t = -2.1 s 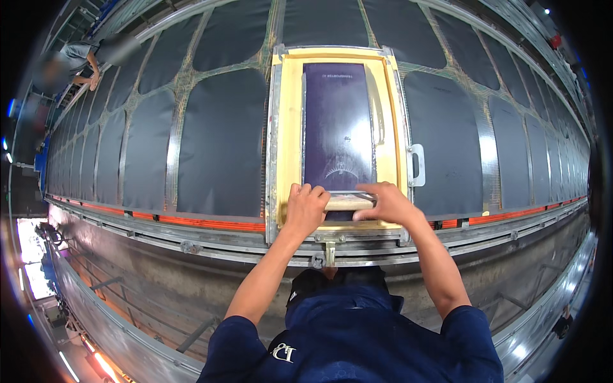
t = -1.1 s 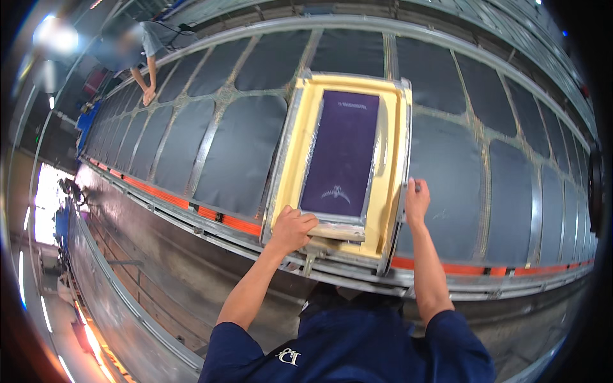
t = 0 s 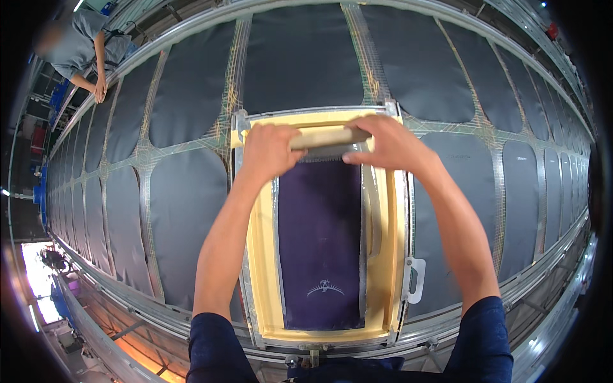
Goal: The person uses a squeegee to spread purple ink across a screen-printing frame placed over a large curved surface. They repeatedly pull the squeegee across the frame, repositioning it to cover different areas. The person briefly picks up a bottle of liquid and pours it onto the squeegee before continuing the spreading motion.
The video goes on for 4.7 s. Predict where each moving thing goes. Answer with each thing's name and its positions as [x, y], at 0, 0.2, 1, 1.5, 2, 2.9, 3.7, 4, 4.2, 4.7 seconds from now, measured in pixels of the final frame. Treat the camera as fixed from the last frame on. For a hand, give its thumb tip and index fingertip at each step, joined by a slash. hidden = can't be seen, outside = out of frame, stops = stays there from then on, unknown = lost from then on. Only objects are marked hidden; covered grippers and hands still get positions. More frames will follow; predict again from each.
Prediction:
wooden-handled squeegee: [324, 141] [320, 127] [332, 312] [324, 131] [327, 154] [333, 311] [200, 306] [207, 320] [204, 304] [189, 173]
yellow screen-printing frame with purple mesh: [323, 230] [323, 230] [323, 230] [323, 230] [323, 230] [325, 222] [203, 219] [209, 226] [212, 223] [205, 233]
left hand: [303, 152]/[296, 144] [305, 141]/[295, 130] [314, 314]/[312, 310] [307, 148]/[301, 136] [310, 168]/[303, 159] [306, 318]/[308, 310] [185, 309]/[184, 305] [189, 320]/[191, 315] [186, 304]/[187, 298] [173, 180]/[171, 172]
right hand: [352, 157]/[354, 128] [342, 137]/[349, 124] [354, 310]/[354, 306] [345, 146]/[351, 132] [347, 164]/[353, 153] [422, 234]/[422, 233] [267, 248]/[275, 250] [265, 248]/[272, 250] [270, 251]/[277, 252] [192, 190]/[197, 165]

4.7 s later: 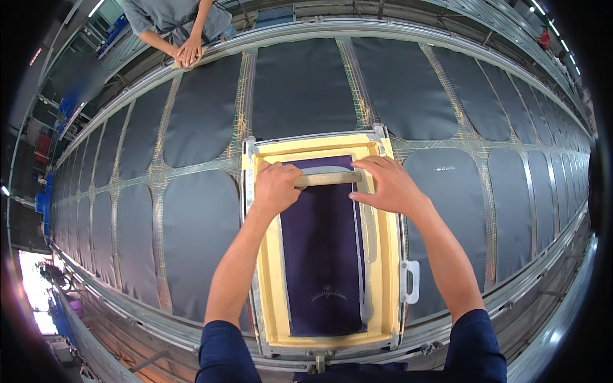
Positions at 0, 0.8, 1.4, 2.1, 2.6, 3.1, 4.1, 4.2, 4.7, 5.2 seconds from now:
wooden-handled squeegee: [324, 178] [332, 274] [331, 277] [323, 157] [336, 296] [337, 321] [209, 321] [210, 327] [203, 275] [198, 180]
yellow screen-printing frame with purple mesh: [324, 244] [324, 244] [324, 244] [324, 244] [324, 244] [331, 234] [212, 238] [214, 240] [224, 241] [217, 245]
left hand: [298, 186]/[298, 176] [312, 278]/[310, 275] [310, 282]/[309, 280] [309, 170]/[299, 163] [317, 299]/[313, 297] [312, 323]/[313, 318] [193, 325]/[193, 320] [193, 329]/[195, 325] [186, 276]/[189, 274] [191, 187]/[185, 182]
right hand: [357, 191]/[360, 167] [348, 277]/[352, 269] [349, 279]/[354, 272] [341, 165]/[347, 155] [353, 297]/[353, 289] [413, 238]/[419, 236] [268, 257]/[273, 258] [268, 257]/[274, 258] [276, 263]/[284, 263] [208, 195]/[212, 171]

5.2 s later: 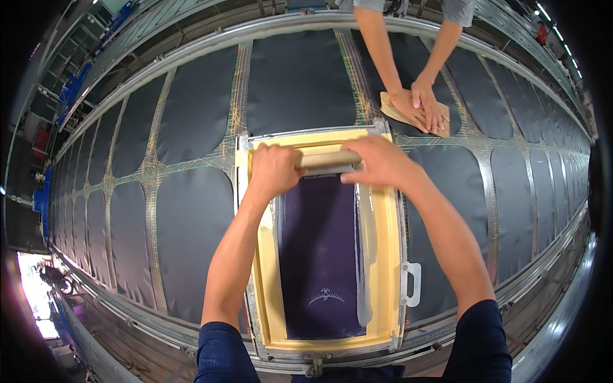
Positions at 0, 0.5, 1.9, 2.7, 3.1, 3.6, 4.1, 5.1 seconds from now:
wooden-handled squeegee: [324, 161] [323, 170] [321, 141] [332, 319] [336, 323] [224, 314] [210, 328] [198, 162]
yellow screen-printing frame with purple mesh: [321, 244] [321, 244] [321, 244] [321, 244] [331, 232] [224, 240] [217, 246] [195, 243]
left hand: [303, 171]/[295, 164] [307, 185]/[297, 176] [303, 156]/[295, 148] [305, 324]/[309, 320] [307, 325]/[310, 321] [210, 319]/[208, 312] [193, 326]/[194, 321] [188, 176]/[185, 165]
right hand: [349, 179]/[349, 150] [343, 181]/[350, 172] [340, 154]/[343, 141] [354, 317]/[359, 300] [418, 240]/[421, 244] [296, 259]/[304, 260] [273, 258]/[280, 260] [213, 171]/[219, 162]

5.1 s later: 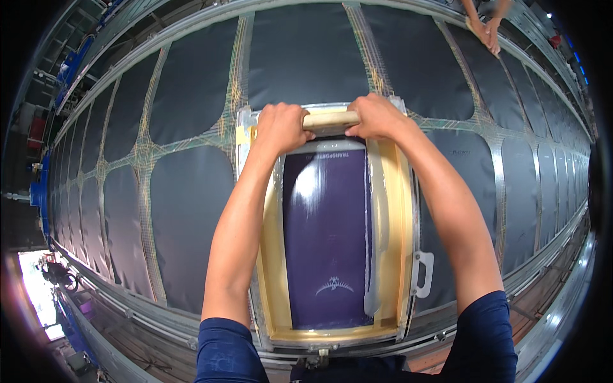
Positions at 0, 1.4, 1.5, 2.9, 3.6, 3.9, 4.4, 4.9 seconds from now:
wooden-handled squeegee: [329, 121] [332, 117] [332, 118] [346, 311] [209, 317] [211, 315] [194, 175] [184, 142]
yellow screen-printing frame with purple mesh: [328, 228] [328, 228] [328, 228] [336, 227] [202, 227] [211, 228] [208, 233] [208, 233]
left hand: [311, 137]/[304, 123] [315, 134]/[305, 121] [315, 134]/[306, 121] [316, 314]/[318, 309] [193, 322]/[192, 315] [196, 318]/[195, 310] [177, 185]/[177, 176] [179, 158]/[175, 146]
right hand: [352, 134]/[358, 123] [355, 132]/[357, 119] [355, 132]/[358, 120] [438, 228]/[439, 231] [272, 244]/[281, 245] [275, 246]/[284, 246] [223, 211]/[232, 188] [202, 152]/[208, 141]

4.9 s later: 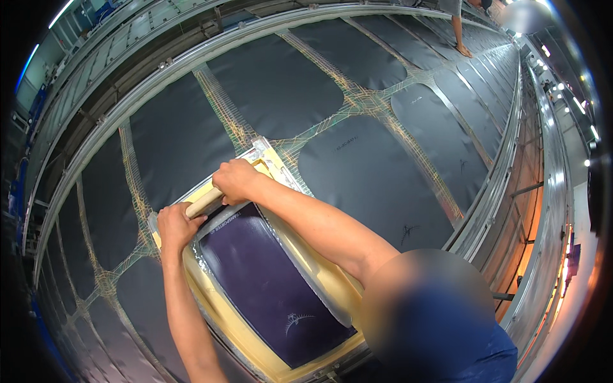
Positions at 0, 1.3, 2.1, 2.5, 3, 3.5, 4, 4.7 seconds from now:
wooden-handled squeegee: [203, 201] [226, 222] [289, 302] [316, 337] [308, 362] [311, 379] [315, 381] [316, 377]
yellow screen-printing frame with purple mesh: [268, 280] [268, 280] [268, 280] [269, 276] [251, 278] stops
left hand: [205, 220]/[194, 210] [221, 239]/[212, 231] [267, 303]/[263, 300] [301, 356]/[295, 347] [296, 376]/[290, 363] outside/[288, 376] outside/[290, 380] outside/[291, 377]
right hand: [227, 203]/[228, 189] [248, 224]/[247, 210] [300, 283]/[295, 274] [366, 328]/[360, 311] [457, 250]/[458, 246] [461, 256]/[462, 249] stops

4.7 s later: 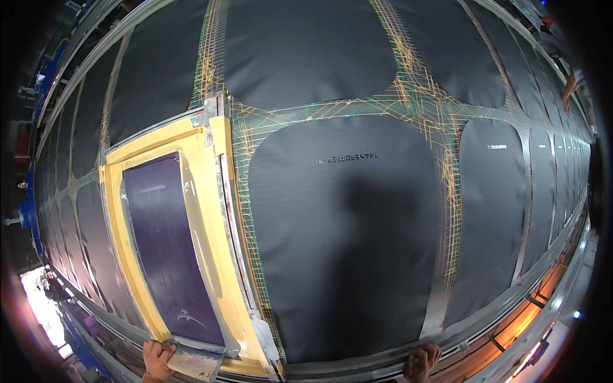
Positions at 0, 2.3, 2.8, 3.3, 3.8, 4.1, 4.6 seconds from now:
wooden-handled squeegee: [192, 362] [208, 346] [208, 345] [222, 360] [161, 187] [156, 243] [234, 332]
yellow screen-printing frame with purple mesh: [170, 249] [188, 268] [187, 249] [192, 254] stops
left hand: [178, 359]/[171, 349] [190, 348]/[187, 341] [192, 350]/[191, 344] [203, 360]/[200, 354] [145, 206]/[141, 189] [131, 227]/[134, 222] [220, 314]/[231, 322]
right hand: [411, 355]/[416, 350] [275, 299]/[285, 286] [290, 272]/[293, 262] [298, 281]/[304, 269] [299, 307]/[304, 292] [348, 365]/[348, 359] [354, 371]/[354, 368]

